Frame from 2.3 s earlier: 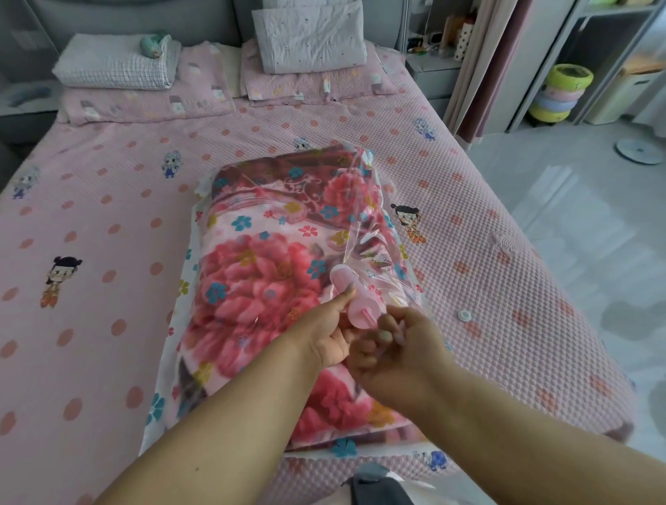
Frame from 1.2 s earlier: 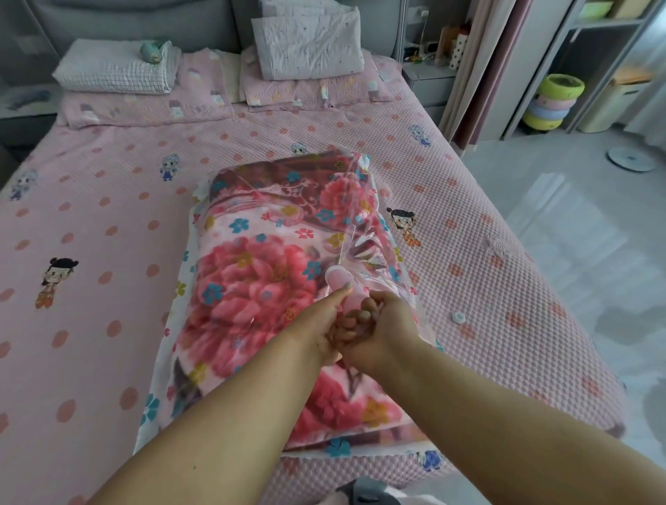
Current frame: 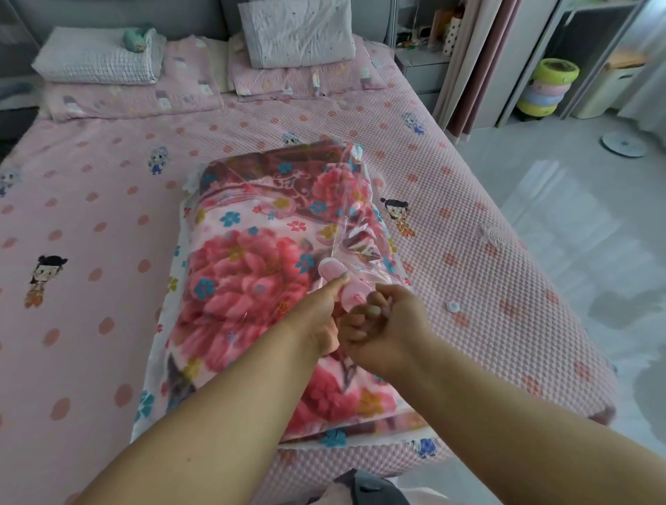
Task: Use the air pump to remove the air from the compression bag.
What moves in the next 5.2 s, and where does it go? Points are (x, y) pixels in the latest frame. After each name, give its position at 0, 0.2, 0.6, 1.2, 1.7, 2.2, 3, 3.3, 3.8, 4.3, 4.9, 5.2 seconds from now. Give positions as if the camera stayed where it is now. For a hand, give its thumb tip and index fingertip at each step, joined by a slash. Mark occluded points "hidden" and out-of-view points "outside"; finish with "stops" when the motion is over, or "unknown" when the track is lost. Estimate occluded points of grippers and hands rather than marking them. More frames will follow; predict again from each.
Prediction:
left hand: (350, 274)/(366, 296) (353, 278)/(367, 301) (348, 280)/(365, 305) (349, 277)/(362, 299) (345, 284)/(362, 309) (346, 284)/(359, 316) (345, 281)/(361, 310) (351, 280)/(365, 304) (347, 279)/(366, 309) (355, 280)/(370, 309) (351, 279)/(355, 298) (350, 282)/(361, 303)
right hand: (368, 298)/(385, 318) (373, 299)/(395, 324) (366, 299)/(384, 319) (374, 303)/(397, 330) (358, 305)/(373, 328) (357, 298)/(371, 319) (358, 292)/(373, 309) (374, 315)/(395, 343) (363, 297)/(377, 316) (374, 302)/(392, 325) (383, 307)/(410, 339) (373, 307)/(398, 335)

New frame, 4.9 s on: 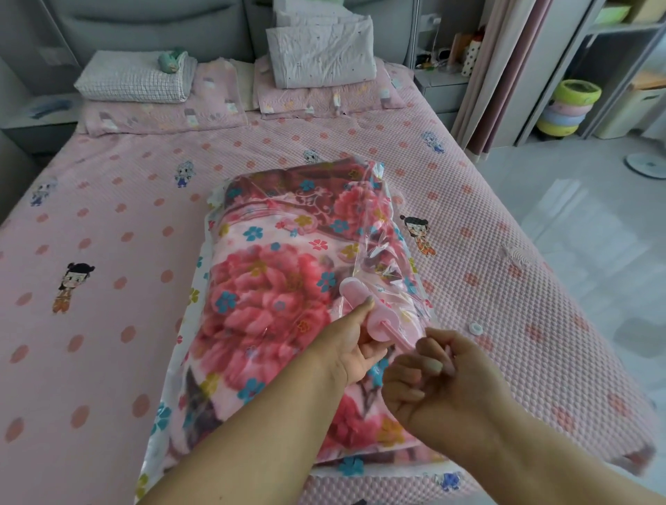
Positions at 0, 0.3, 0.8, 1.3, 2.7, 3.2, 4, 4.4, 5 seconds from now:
pink hand air pump: (379, 318) (376, 317) (379, 317) (378, 315) (370, 307) (376, 313) (379, 316) (372, 321) (373, 338)
left hand: (378, 299)/(381, 318) (377, 302)/(388, 324) (376, 300)/(380, 319) (378, 298)/(388, 319) (375, 297)/(394, 323) (380, 299)/(396, 326) (387, 313)/(392, 347) (372, 317)/(383, 351) (365, 319)/(384, 341)
right hand: (417, 331)/(447, 366) (406, 330)/(434, 362) (417, 334)/(449, 369) (410, 328)/(437, 359) (392, 310)/(406, 327) (406, 322)/(427, 343) (398, 323)/(422, 356) (389, 335)/(413, 364) (402, 368)/(434, 410)

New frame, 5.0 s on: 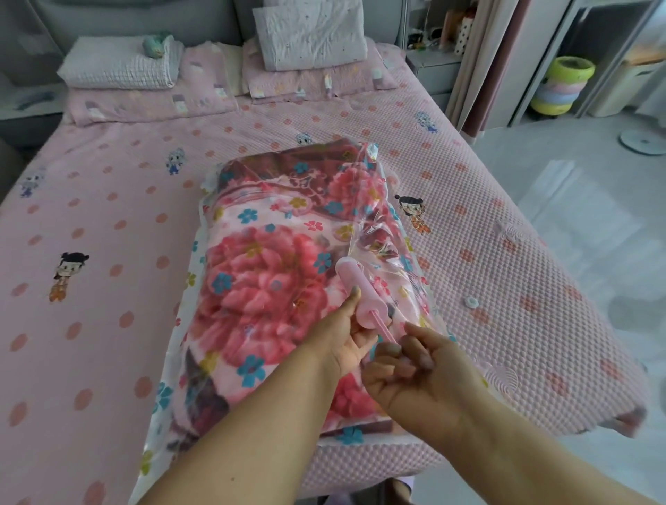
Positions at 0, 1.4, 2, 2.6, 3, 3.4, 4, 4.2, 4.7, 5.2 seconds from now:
pink hand air pump: (367, 302) (364, 288) (371, 296) (366, 286) (368, 289) (369, 290) (369, 292) (370, 294) (366, 284) (363, 286)
right hand: (396, 326)/(427, 360) (401, 294)/(400, 313) (424, 304)/(424, 342) (416, 288)/(405, 314) (418, 290)/(410, 317) (422, 294)/(414, 324) (420, 297)/(414, 328) (425, 300)/(423, 332) (414, 287)/(404, 312) (411, 292)/(400, 314)

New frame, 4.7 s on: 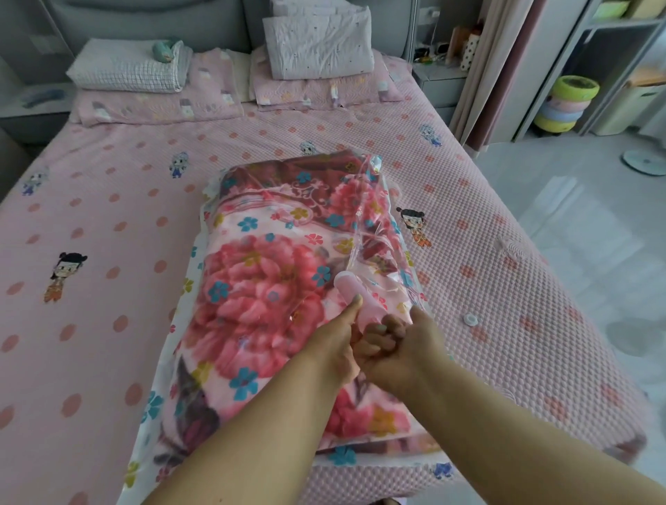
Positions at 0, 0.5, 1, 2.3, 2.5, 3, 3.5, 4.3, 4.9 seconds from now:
pink hand air pump: (363, 303) (361, 304) (362, 309) (365, 317) (365, 309) (362, 304) (364, 308) (363, 308) (367, 316)
right hand: (412, 308)/(401, 336) (409, 312)/(397, 337) (409, 319)/(402, 350) (414, 330)/(416, 366) (414, 316)/(407, 344) (412, 310)/(401, 334) (411, 319)/(407, 348) (408, 314)/(402, 340) (429, 331)/(430, 365)

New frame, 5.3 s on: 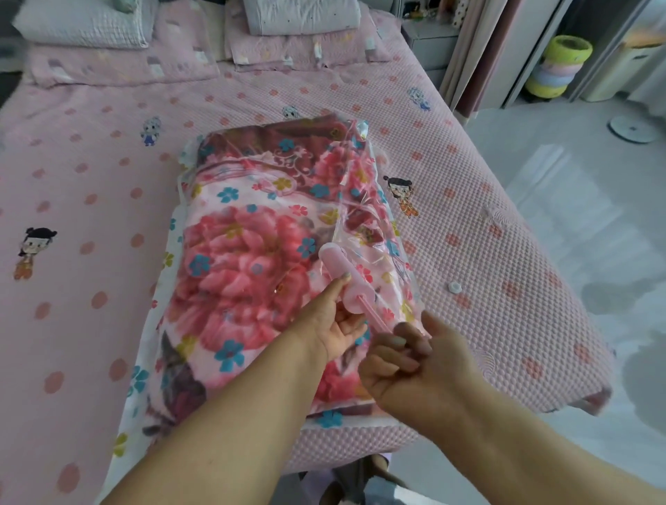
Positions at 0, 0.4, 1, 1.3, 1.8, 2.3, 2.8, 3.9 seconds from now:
pink hand air pump: (354, 287) (355, 286) (349, 273) (353, 283) (350, 281) (350, 277) (348, 277) (359, 282)
left hand: (355, 275)/(361, 291) (356, 272)/(362, 288) (354, 271)/(366, 296) (356, 271)/(365, 290) (350, 259)/(367, 290) (355, 263)/(372, 295) (353, 267)/(369, 300) (359, 260)/(368, 283)
right hand: (418, 307)/(421, 343) (422, 305)/(427, 341) (395, 274)/(384, 295) (412, 295)/(412, 333) (402, 288)/(398, 320) (399, 278)/(389, 304) (393, 278)/(383, 305) (419, 289)/(426, 323)

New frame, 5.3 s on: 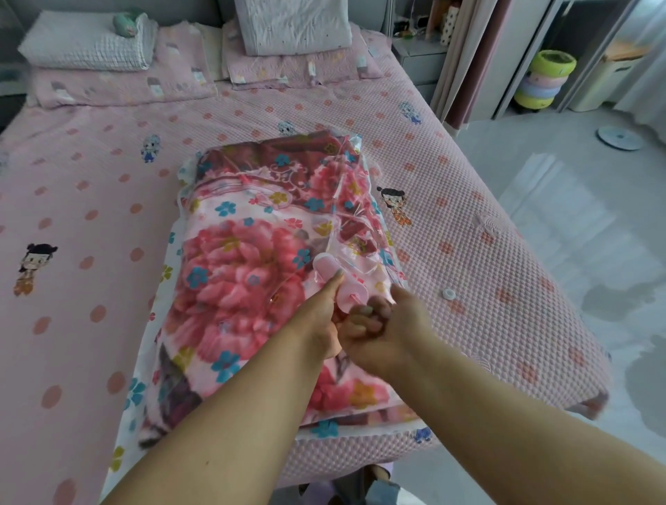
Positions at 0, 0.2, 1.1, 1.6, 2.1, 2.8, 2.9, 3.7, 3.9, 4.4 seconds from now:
pink hand air pump: (344, 287) (345, 288) (348, 294) (350, 293) (349, 306) (349, 293) (353, 299) (352, 299) (350, 291) (348, 290)
left hand: (346, 271)/(366, 299) (350, 273)/(368, 300) (354, 283)/(369, 303) (353, 269)/(376, 303) (345, 285)/(367, 307) (348, 277)/(378, 312) (348, 279)/(372, 301) (346, 276)/(379, 300) (348, 271)/(386, 301) (347, 273)/(380, 309)
right hand: (389, 288)/(387, 314) (391, 290)/(389, 321) (397, 294)/(397, 330) (399, 295)/(399, 324) (400, 321)/(404, 362) (400, 297)/(398, 330) (413, 305)/(418, 344) (412, 304)/(413, 341) (412, 296)/(412, 323) (396, 285)/(389, 310)

